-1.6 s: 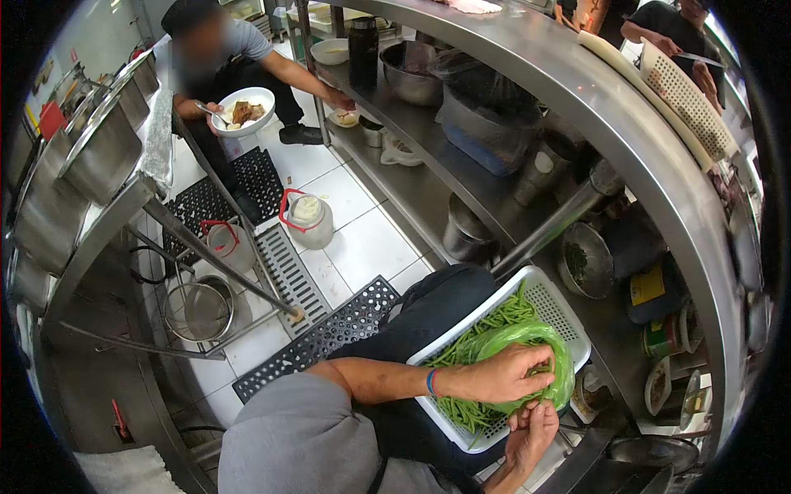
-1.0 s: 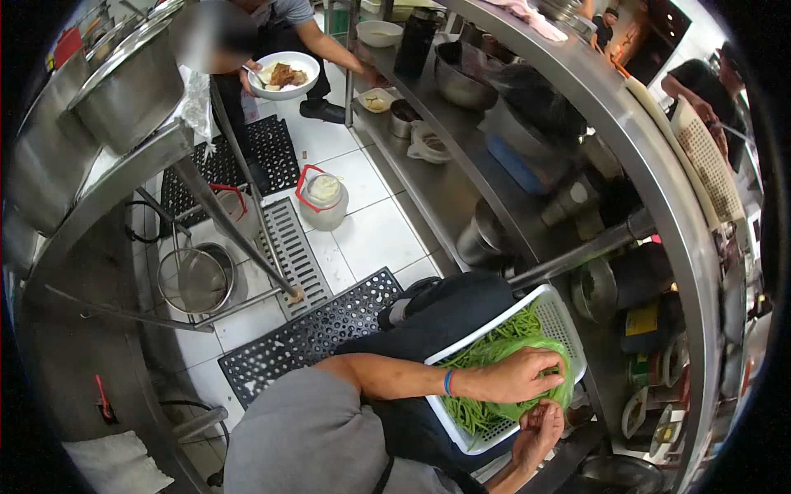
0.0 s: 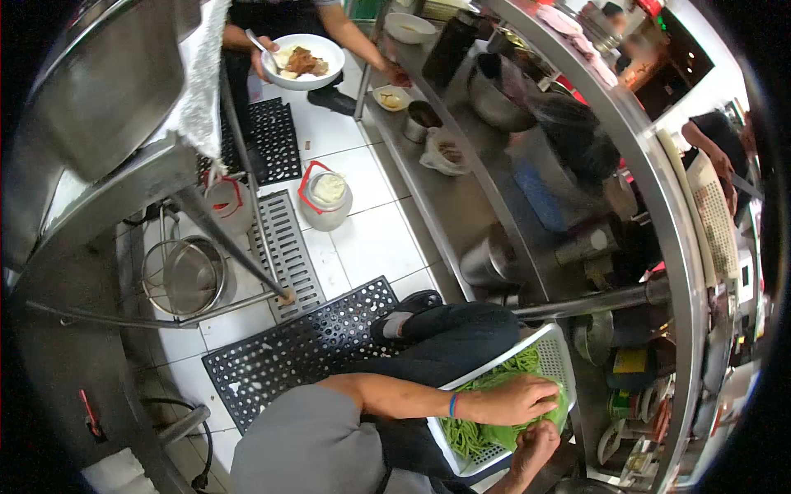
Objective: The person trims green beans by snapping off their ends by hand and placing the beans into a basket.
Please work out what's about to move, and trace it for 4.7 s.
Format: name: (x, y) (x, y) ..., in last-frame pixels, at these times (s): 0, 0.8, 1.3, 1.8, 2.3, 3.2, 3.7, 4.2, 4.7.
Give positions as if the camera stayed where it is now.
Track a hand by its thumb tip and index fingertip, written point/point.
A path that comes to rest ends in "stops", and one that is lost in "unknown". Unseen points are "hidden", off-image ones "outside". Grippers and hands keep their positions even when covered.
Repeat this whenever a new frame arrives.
bunch of green beans: hidden hidden (547, 431) (549, 446) (551, 433) (554, 409) (551, 394) (526, 418) (542, 417)
left hand: (553, 407)/(550, 400) (549, 394)/(556, 397) (548, 435)/(552, 420) (554, 452)/(538, 447) (570, 411)/(565, 412) (571, 397)/(562, 401) (566, 366)/(558, 385) (534, 419)/(521, 420) (553, 419)/(545, 414)
right hand: (545, 423)/(535, 431) (523, 416)/(528, 412) (545, 437)/(548, 437) (540, 451)/(542, 452) (554, 449)/(553, 447) (542, 436)/(541, 434) (546, 449)/(540, 446) (530, 436)/(532, 433) (539, 444)/(544, 442)

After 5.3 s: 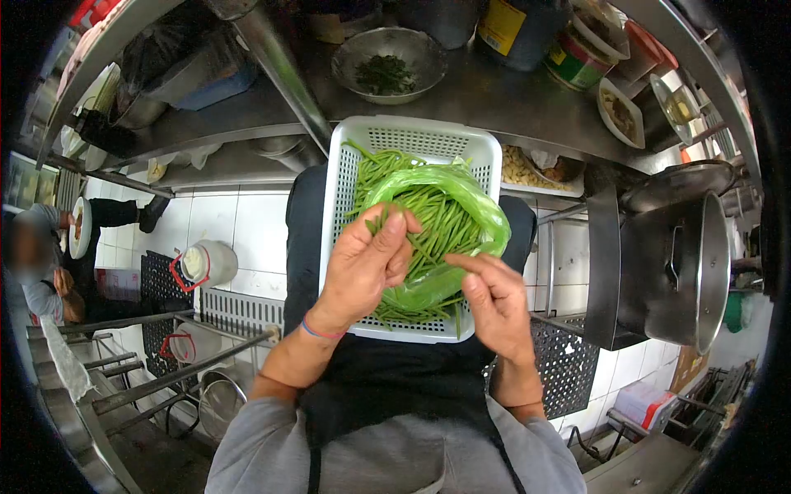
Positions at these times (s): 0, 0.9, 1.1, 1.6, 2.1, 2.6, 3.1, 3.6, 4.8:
bunch of green beans: (383, 227) (388, 209) (404, 219) (442, 243) (419, 284) (419, 252) (401, 236) (464, 311) (364, 298)
left hand: (395, 214)/(417, 231) (405, 213)/(408, 219) (428, 213)/(415, 203) (443, 253)/(440, 235) (439, 296)/(441, 261) (430, 256)/(425, 238) (390, 240)/(383, 230) (451, 361)/(445, 337) (395, 263)/(369, 290)
right hand: (465, 273)/(456, 259) (492, 246)/(478, 244) (487, 246)/(474, 248) (471, 252)/(465, 246) (425, 281)/(426, 258) (419, 277)/(420, 284) (437, 274)/(436, 284) (494, 240)/(496, 246) (425, 283)/(424, 276)

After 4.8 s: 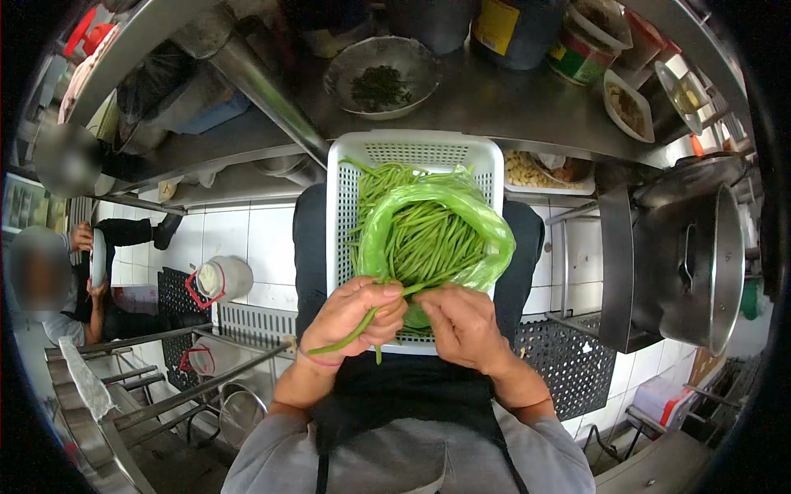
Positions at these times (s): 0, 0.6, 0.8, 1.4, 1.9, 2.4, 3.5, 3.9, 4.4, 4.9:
bunch of green beans: (366, 321) (358, 288) (348, 272) (383, 309) (372, 277) (349, 253) (307, 252) (429, 276) (355, 244) (344, 244)
left hand: (395, 286)/(371, 313) (353, 250)/(376, 265) (343, 255)/(361, 267) (406, 294)/(409, 317) (379, 252)/(390, 267) (370, 247)/(368, 255) (314, 236)/(323, 252) (440, 273)/(438, 259) (377, 242)/(390, 249) (364, 241)/(376, 247)
right hand: (427, 303)/(425, 296) (432, 238)/(434, 227) (413, 240)/(413, 224) (429, 299)/(428, 288) (471, 269)/(467, 273) (423, 305)/(407, 306) (448, 245)/(447, 230) (481, 270)/(475, 256) (502, 253)/(490, 264) (431, 289)/(421, 297)

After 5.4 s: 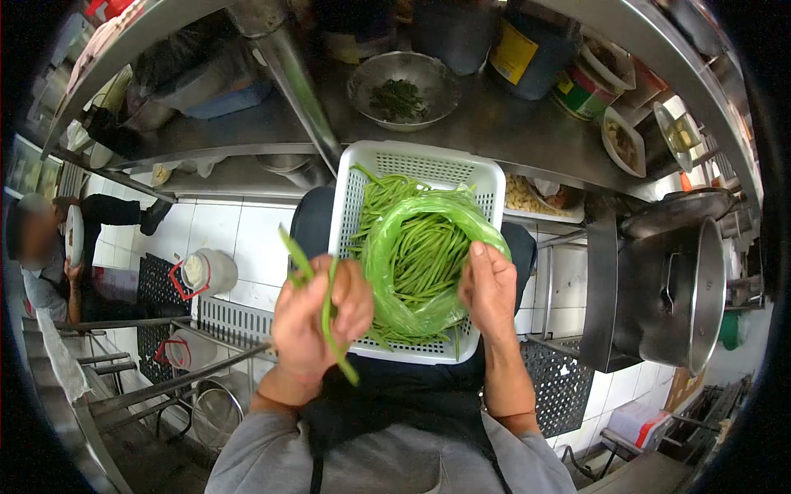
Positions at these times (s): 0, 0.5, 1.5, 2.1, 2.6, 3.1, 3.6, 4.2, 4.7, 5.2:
bunch of green beans: (316, 290) (339, 265) (354, 273) (328, 259) (398, 282) (393, 288) (406, 310) (338, 261) (382, 188) hidden
left hand: (312, 275)/(335, 293) (377, 274)/(376, 272) (367, 260)/(368, 294) (357, 256)/(364, 271) (431, 287)/(436, 285) (425, 295)/(419, 304) (422, 325)/(417, 329) (357, 267)/(357, 268) (379, 185)/(373, 164) (328, 216)/(328, 209)
right hand: (474, 250)/(461, 264) (478, 244)/(480, 236) (479, 257)/(472, 258) (463, 248)/(467, 237) (431, 311)/(426, 309) (443, 301)/(444, 284) (435, 323)/(437, 318) (559, 297)/(549, 299) (541, 287)/(530, 299) (476, 68)/(474, 58)

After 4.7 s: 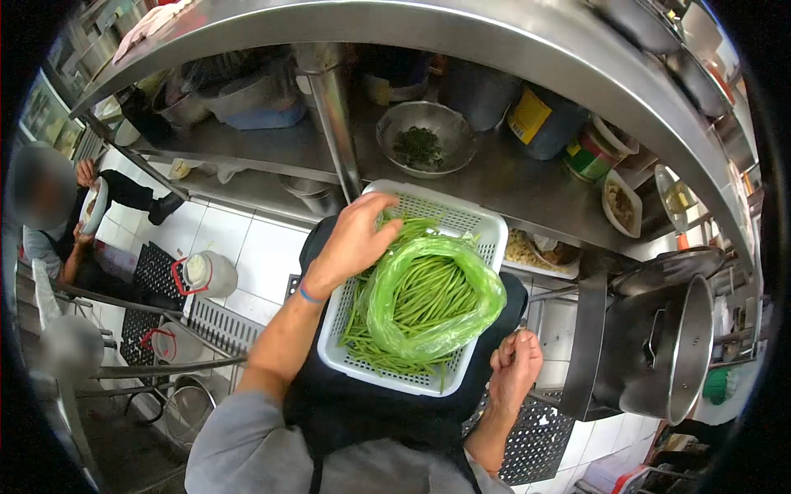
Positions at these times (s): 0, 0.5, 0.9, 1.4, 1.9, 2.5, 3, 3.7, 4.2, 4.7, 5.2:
green plastic bag of beans: (434, 296) (434, 296) (434, 295) (428, 284) (430, 276) (428, 280) (429, 275) (441, 283) stops
small bunch of green beans: hidden hidden hidden hidden hidden hidden hidden (482, 295) (460, 317) (458, 321) (414, 298)
left hand: (395, 222)/(392, 203) (344, 243)/(345, 236) (393, 270)/(386, 259) (382, 238)/(393, 244) (403, 221)/(409, 222) (431, 214)/(429, 229) (404, 339)/(413, 321) (442, 317)/(443, 292) (449, 333)/(453, 302) (450, 334)/(446, 327) (412, 287)/(425, 281)
right hand: (528, 331)/(517, 340) (495, 132)/(495, 122) (472, 286)/(496, 265) (483, 266)/(480, 256) (482, 241)/(479, 235) (460, 350)/(454, 341) (465, 303)/(461, 299) (515, 286)/(520, 282) (489, 318)/(494, 313) (478, 316)/(476, 313) (455, 323)/(443, 308)

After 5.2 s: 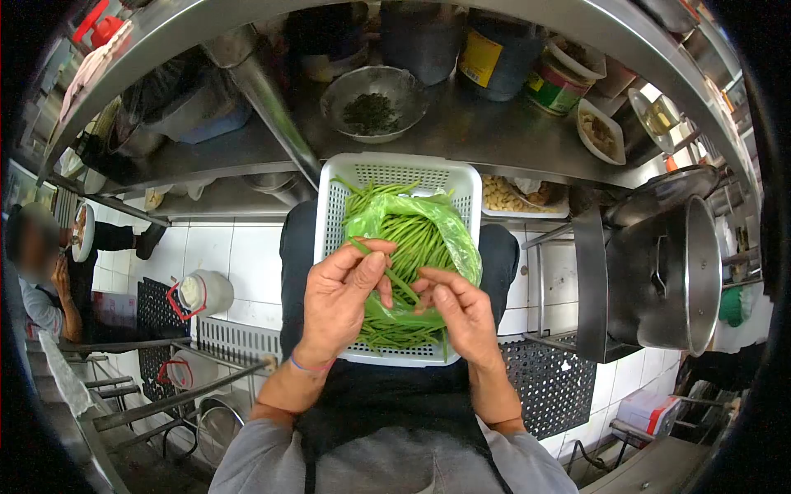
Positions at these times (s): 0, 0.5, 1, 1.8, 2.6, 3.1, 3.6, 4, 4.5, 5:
small bunch of green beans: (384, 270) (389, 282) (325, 274) (414, 320) (376, 266) (337, 287) (334, 262) (356, 279) (375, 288) (374, 295)
left hand: (375, 259)/(390, 250) (385, 277)/(390, 266) (327, 272)/(342, 271) (425, 326)/(424, 332) (390, 255)/(397, 268) (349, 289)/(368, 299) (347, 263)/(358, 257) (384, 280)/(388, 268) (391, 282)/(392, 304) (384, 296)/(378, 318)
right hand: (437, 288)/(422, 274) (424, 295)/(424, 297) (474, 263)/(468, 260) (436, 306)/(437, 302) (422, 302)/(410, 302) (481, 261)/(471, 253) (424, 280)/(427, 275) (471, 263)/(468, 271) (440, 300)/(440, 294) (404, 307)/(399, 290)

